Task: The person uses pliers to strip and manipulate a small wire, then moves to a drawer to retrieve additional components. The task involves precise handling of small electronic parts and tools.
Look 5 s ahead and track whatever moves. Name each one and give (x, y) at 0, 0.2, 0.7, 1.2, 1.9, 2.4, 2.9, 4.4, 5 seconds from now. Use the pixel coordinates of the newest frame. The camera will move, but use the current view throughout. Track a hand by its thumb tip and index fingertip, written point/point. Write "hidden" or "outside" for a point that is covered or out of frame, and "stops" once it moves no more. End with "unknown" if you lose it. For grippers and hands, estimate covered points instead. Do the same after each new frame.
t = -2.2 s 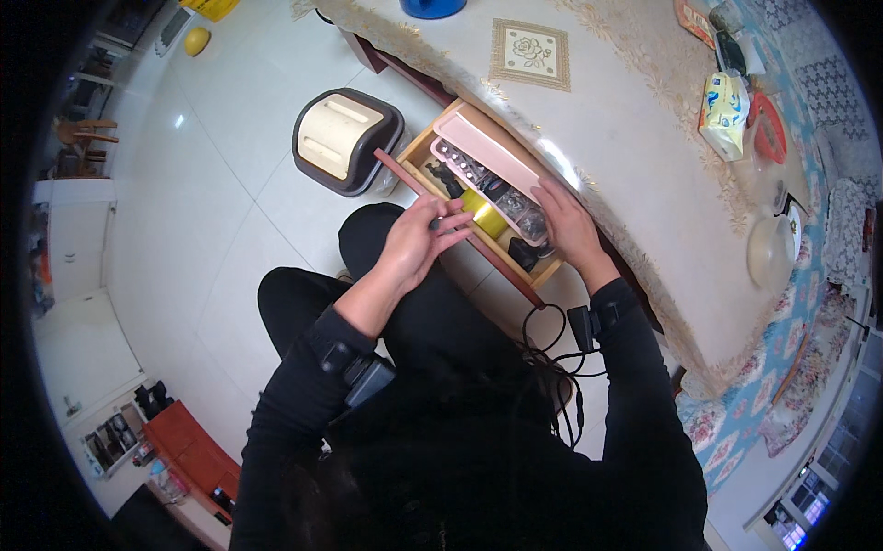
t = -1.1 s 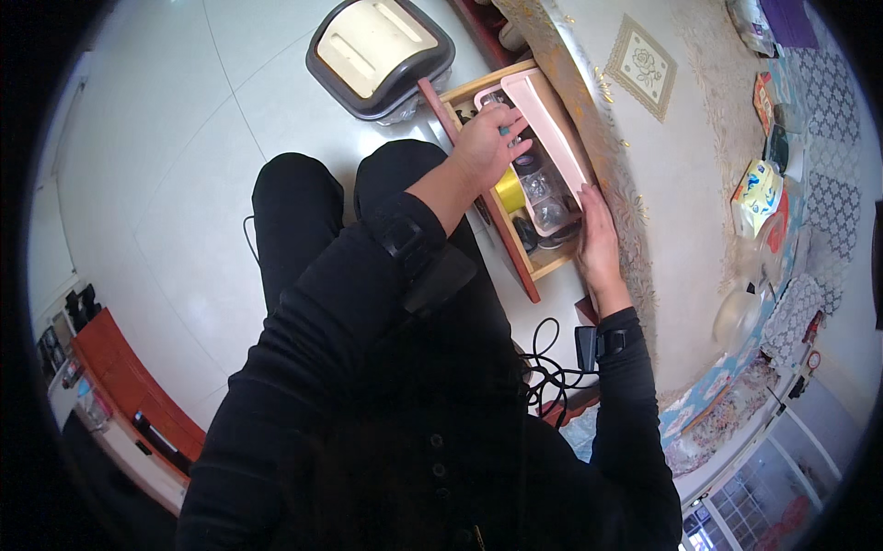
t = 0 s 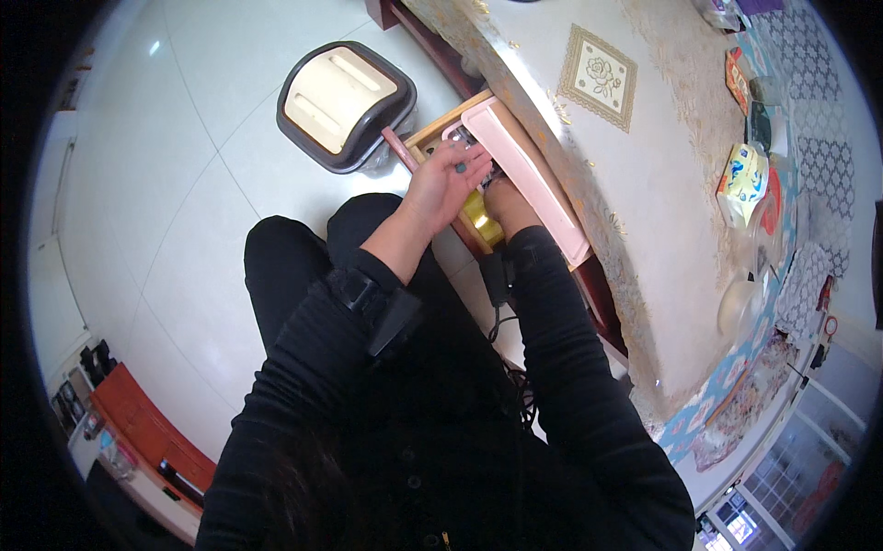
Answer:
pink board with brown notebook: (527, 176) (528, 174) (528, 172) (527, 171) (524, 177) (507, 179) (504, 200) (675, 140) (675, 140)
black tape roll: (503, 189) (503, 189) (503, 189) (503, 189) (503, 189) (503, 189) (503, 189) (503, 189) (541, 219)
small teal-handled tool: (459, 168) (462, 168) (462, 166) (459, 167) hidden hidden hidden hidden (274, 218)
left hand: (463, 144)/(466, 146) (464, 145)/(466, 147) (462, 145)/(465, 145) (461, 142)/(463, 147) (482, 166)/(482, 170) (468, 228)/(464, 222) (400, 256)/(387, 260) (315, 258)/(306, 263) (289, 215)/(283, 226)
right hand: (494, 181)/(501, 159) (491, 181)/(496, 161) (490, 186)/(492, 167) (487, 191)/(490, 171) (557, 224)/(527, 219) (565, 216)/(551, 206) (549, 256)/(533, 250) (543, 257)/(540, 242) (533, 235)/(545, 217)

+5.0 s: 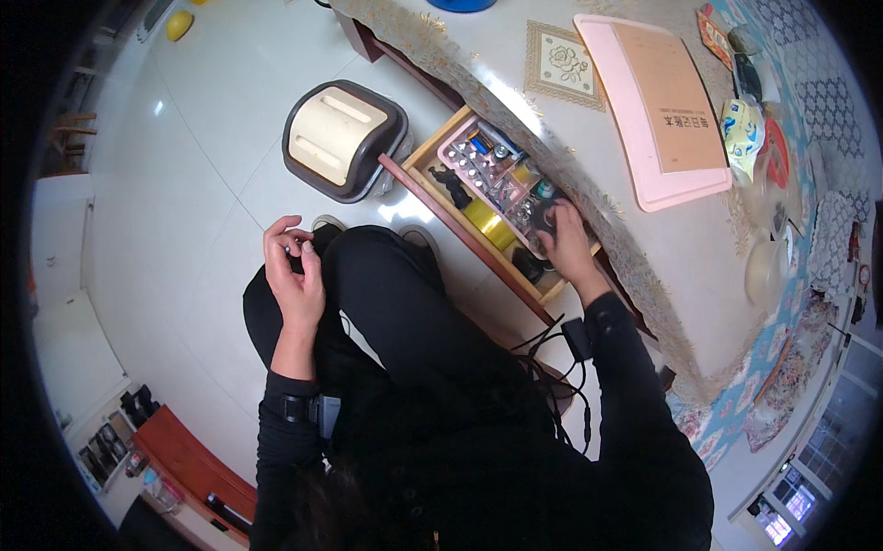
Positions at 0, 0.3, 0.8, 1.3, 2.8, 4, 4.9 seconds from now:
black tape roll: (548, 216) (529, 207) (461, 154) stops
small teal-handled tool: (290, 248) (295, 246) (294, 245) (303, 235) hidden hidden hidden
left hand: (303, 244)/(298, 254) (311, 242)/(305, 251) (311, 239)/(304, 250) (322, 230)/(315, 238) (336, 227)/(328, 231) stops
right hand: (543, 233)/(551, 214) (527, 222)/(535, 201) (523, 178)/(523, 185) (496, 211)/(495, 206) (491, 202)/(488, 196) (510, 193)/(512, 189) (503, 192)/(499, 184)

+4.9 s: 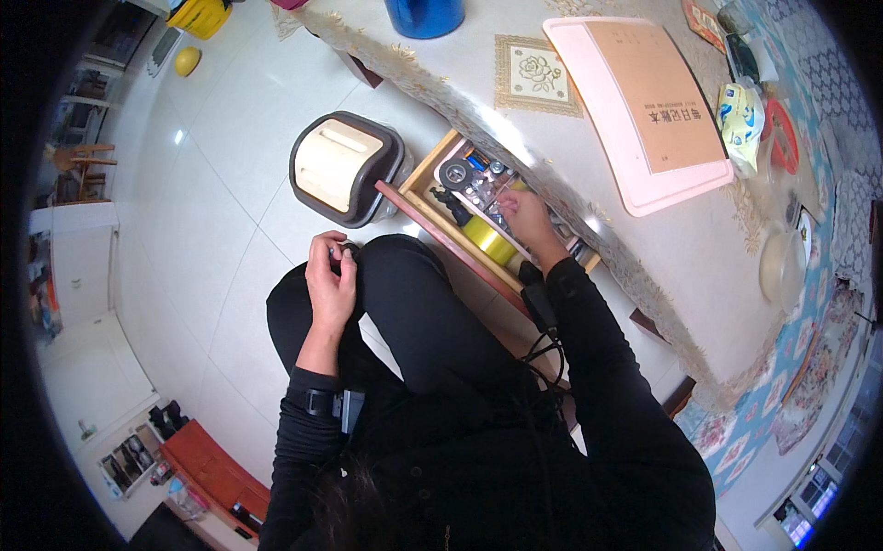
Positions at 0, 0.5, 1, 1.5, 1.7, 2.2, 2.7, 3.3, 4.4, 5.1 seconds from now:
small teal-handled tool: hidden (415, 239) (485, 249) (478, 223) (449, 245) (359, 329) (279, 393) (275, 382) (296, 364) (303, 368)
small thin wire: (497, 204) (500, 209) (525, 206) (516, 211) (490, 229) (403, 324) (298, 388) (281, 369) (304, 357) (312, 353)
left hand: (345, 252)/(336, 257) (427, 245)/(412, 248) (512, 258)/(490, 256) (497, 220)/(493, 228) (480, 241)/(478, 242) (395, 322)/(400, 320) (299, 396)/(311, 397) (282, 375)/(281, 376) (307, 361)/(316, 357) (311, 359)/(313, 357)
right hand: (505, 207)/(501, 199) (507, 197)/(499, 194) (534, 199)/(526, 193) (535, 213)/(527, 207) (505, 236)/(500, 230) (421, 331)/(413, 323) (298, 392)/(308, 384) (297, 370)/(289, 374) (330, 382)/(318, 379) (313, 356)/(316, 351)

